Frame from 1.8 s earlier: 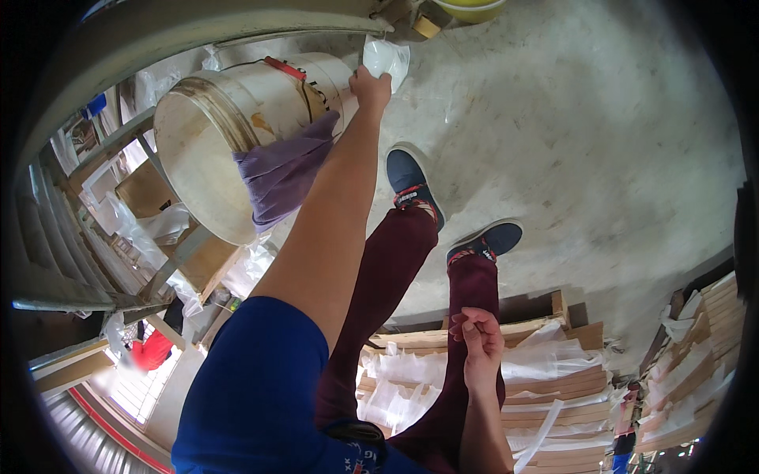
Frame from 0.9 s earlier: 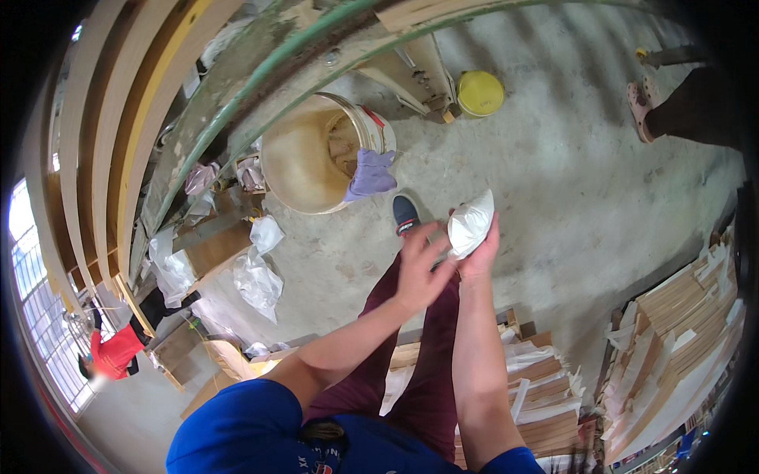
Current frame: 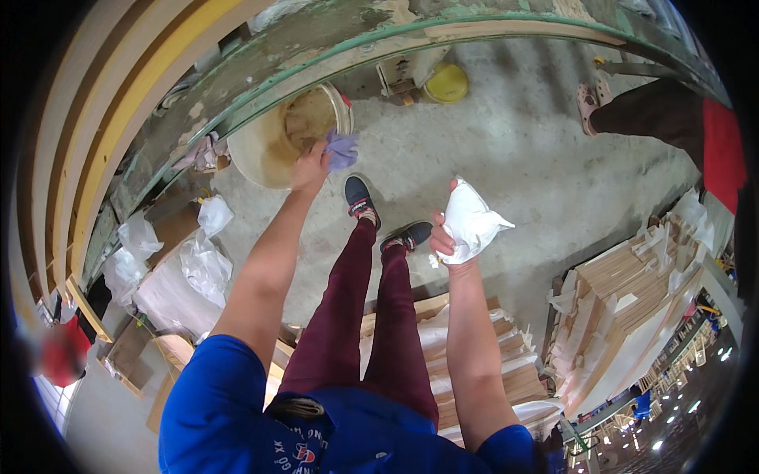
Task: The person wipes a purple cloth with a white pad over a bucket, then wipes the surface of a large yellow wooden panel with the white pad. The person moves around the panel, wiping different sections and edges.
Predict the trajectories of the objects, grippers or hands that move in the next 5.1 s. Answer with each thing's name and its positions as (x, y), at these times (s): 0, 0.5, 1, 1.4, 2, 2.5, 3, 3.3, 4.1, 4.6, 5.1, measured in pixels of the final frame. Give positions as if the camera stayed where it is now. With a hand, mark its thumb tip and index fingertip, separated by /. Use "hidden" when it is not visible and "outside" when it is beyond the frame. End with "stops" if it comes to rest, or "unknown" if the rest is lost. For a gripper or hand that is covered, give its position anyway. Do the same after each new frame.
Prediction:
white plastic glue bag: (472, 222) (467, 246) (461, 295) (452, 288) (447, 283) (503, 288) (504, 291) (486, 282) (453, 283) (445, 268) (441, 263)
purple cloth: (340, 149) (446, 207) (504, 241) (480, 261) (482, 275) (433, 204) (445, 264) (421, 289) (420, 295) (390, 281) (320, 212)
left hand: (335, 156)/(330, 148) (434, 222)/(426, 213) (476, 302)/(487, 292) (453, 284)/(466, 277) (454, 284)/(452, 276) (388, 231)/(384, 179) (423, 277)/(436, 237) (402, 270)/(422, 256) (424, 320)/(420, 287) (397, 281)/(394, 253) (325, 227)/(307, 200)
right hand: (482, 203)/(453, 179) (474, 224)/(448, 216) (483, 248)/(462, 226) (472, 248)/(452, 239) (468, 254)/(448, 241) (508, 273)/(477, 283) (537, 277)/(518, 255) (506, 271)/(508, 253) (470, 269)/(466, 245) (467, 255)/(463, 236) (458, 252)/(451, 235)

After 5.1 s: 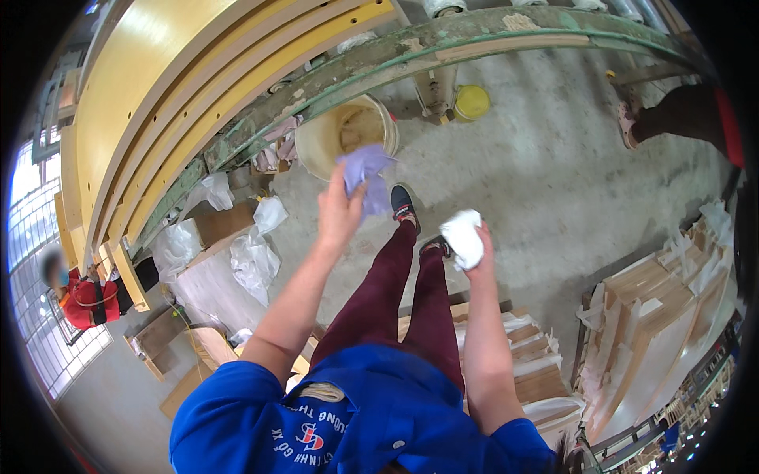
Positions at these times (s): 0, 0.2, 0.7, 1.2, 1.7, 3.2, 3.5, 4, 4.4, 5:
white plastic glue bag: (464, 238) (484, 252) (501, 254) (556, 272) (667, 362) hidden hidden hidden hidden hidden
purple cloth: (368, 175) (341, 137) (390, 154) (390, 154) hidden hidden hidden hidden hidden hidden
left hand: (370, 187)/(359, 168) (353, 161)/(345, 149) (413, 225)/(415, 211) (453, 222)/(454, 204) (542, 240)/(533, 223) unknown
right hand: (477, 227)/(472, 216) (500, 241)/(490, 228) (521, 244)/(508, 225) (574, 266)/(567, 243) (676, 358)/(685, 345) unknown

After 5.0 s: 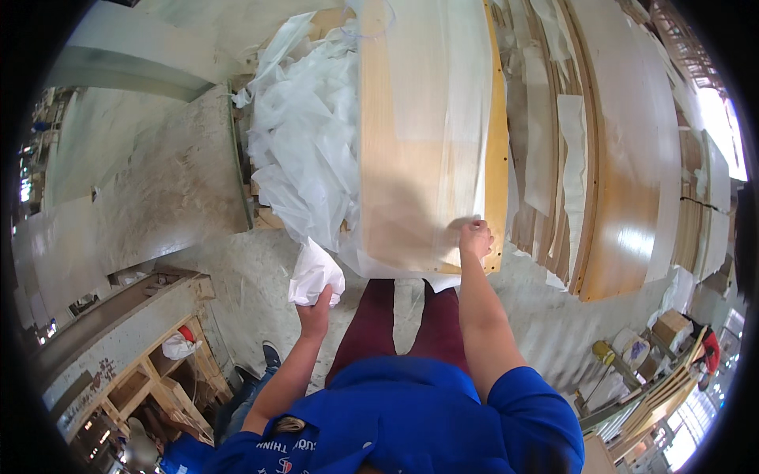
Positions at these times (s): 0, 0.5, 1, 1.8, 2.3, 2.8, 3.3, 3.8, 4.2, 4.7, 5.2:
white plastic glue bag: (315, 275) (312, 270) (298, 277) (279, 292) (285, 293) (318, 267) (370, 255) (371, 253) (354, 251) (332, 247) (393, 298)
large yellow wooden panel: (432, 130) (432, 130) (432, 130) (432, 130) (432, 130) (432, 130) (432, 150) (428, 155) (421, 161) (410, 143) (465, 148)
translucent white foam sheet: (427, 130) (418, 136) (417, 131) (296, 21) (261, 91) (302, 143) stops
left hand: (329, 287)/(318, 272) (323, 282)/(313, 266) (309, 288)/(297, 273) (288, 298)/(274, 286) (295, 303)/(283, 292) (327, 281)/(315, 268) (376, 265)/(363, 247) (374, 261)/(365, 243) (351, 258)/(350, 244) (333, 250)/(333, 238) (391, 306)/(395, 291)
right hand: (464, 226)/(482, 219) (440, 214)/(460, 209) (422, 206)/(443, 202) (210, 99)/(212, 102) (285, 199)/(288, 177) (319, 207)/(329, 190) (460, 309)/(461, 302) (485, 250)/(497, 243) (470, 258)/(475, 253) (454, 274)/(438, 277) (500, 300)/(492, 290)

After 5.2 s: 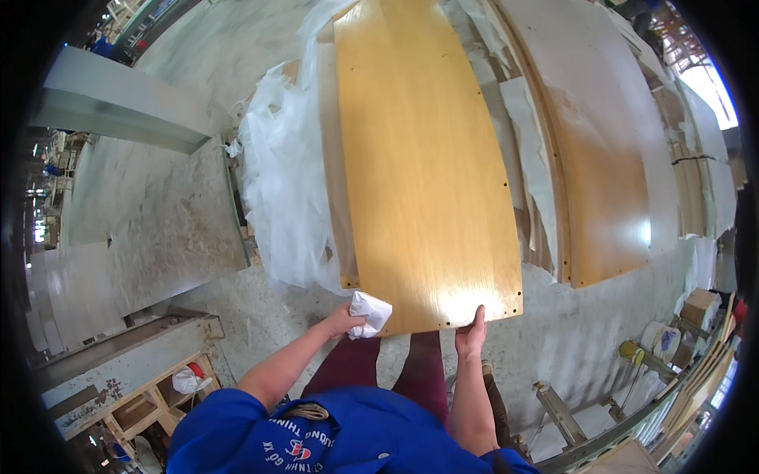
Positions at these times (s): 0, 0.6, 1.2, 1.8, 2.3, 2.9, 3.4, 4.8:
white plastic glue bag: (369, 314) (391, 199) (415, 253) (546, 299) (612, 287) (631, 263) (641, 160) (422, 182)
large yellow wooden panel: (423, 160) (493, 216) (536, 256) (610, 254) (637, 223) (637, 210) (552, 165) (536, 169)
left hand: (366, 321)/(372, 307) (391, 204)/(402, 193) (417, 260)/(425, 248) (548, 304)/(547, 296) (614, 296)/(610, 282) (635, 282)/(628, 247) (394, 141)/(373, 145) (417, 312)/(412, 309)
right hand: (484, 307)/(476, 299) (566, 373)/(557, 368) (613, 383)/(602, 379) (666, 314)/(657, 310) (695, 267)/(692, 268) (638, 249)/(627, 235) (662, 151)/(629, 126) (416, 189)/(422, 167)

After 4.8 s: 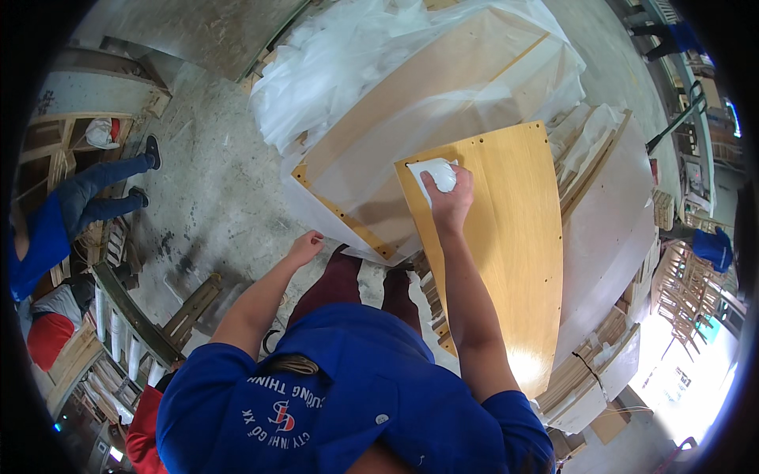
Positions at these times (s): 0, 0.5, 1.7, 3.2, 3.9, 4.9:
white plastic glue bag: (435, 175) (441, 173) (518, 153) (560, 153) (564, 177) (566, 259)
left hand: (325, 244)/(322, 237) (314, 248)/(312, 240) (318, 242)/(315, 235) (321, 230)/(319, 221) (322, 232)/(319, 222) (351, 237)/(348, 225)
right hand: (426, 174)/(447, 168) (432, 171)/(452, 168) (514, 147)/(530, 154) (557, 147)/(569, 156) (561, 173)/(571, 182) (566, 255)/(570, 263)

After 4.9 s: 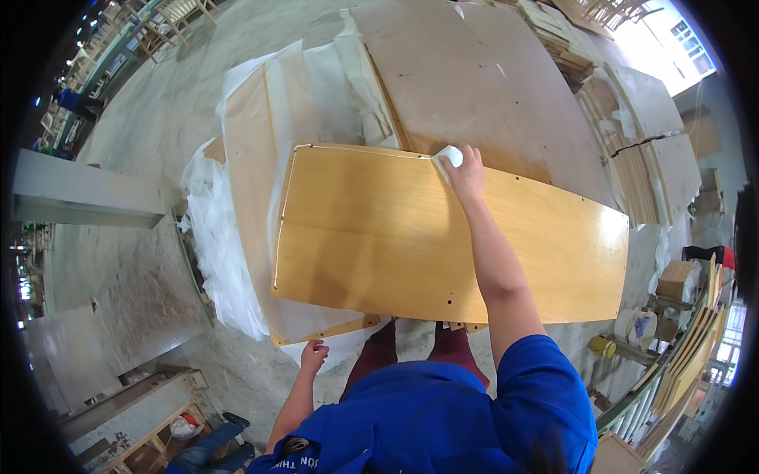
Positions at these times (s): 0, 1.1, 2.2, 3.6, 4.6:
white plastic glue bag: (449, 158) (540, 187) (599, 208) (634, 226) (634, 260)
left hand: (330, 345)/(325, 339) (363, 338)/(355, 330) (414, 338)/(403, 330) (430, 339)/(415, 336) (426, 334)/(416, 334)
right hand: (443, 157)/(459, 152) (538, 183)/(548, 185) (598, 204)/(604, 208) (634, 222)/(639, 228) (634, 256)/(638, 260)

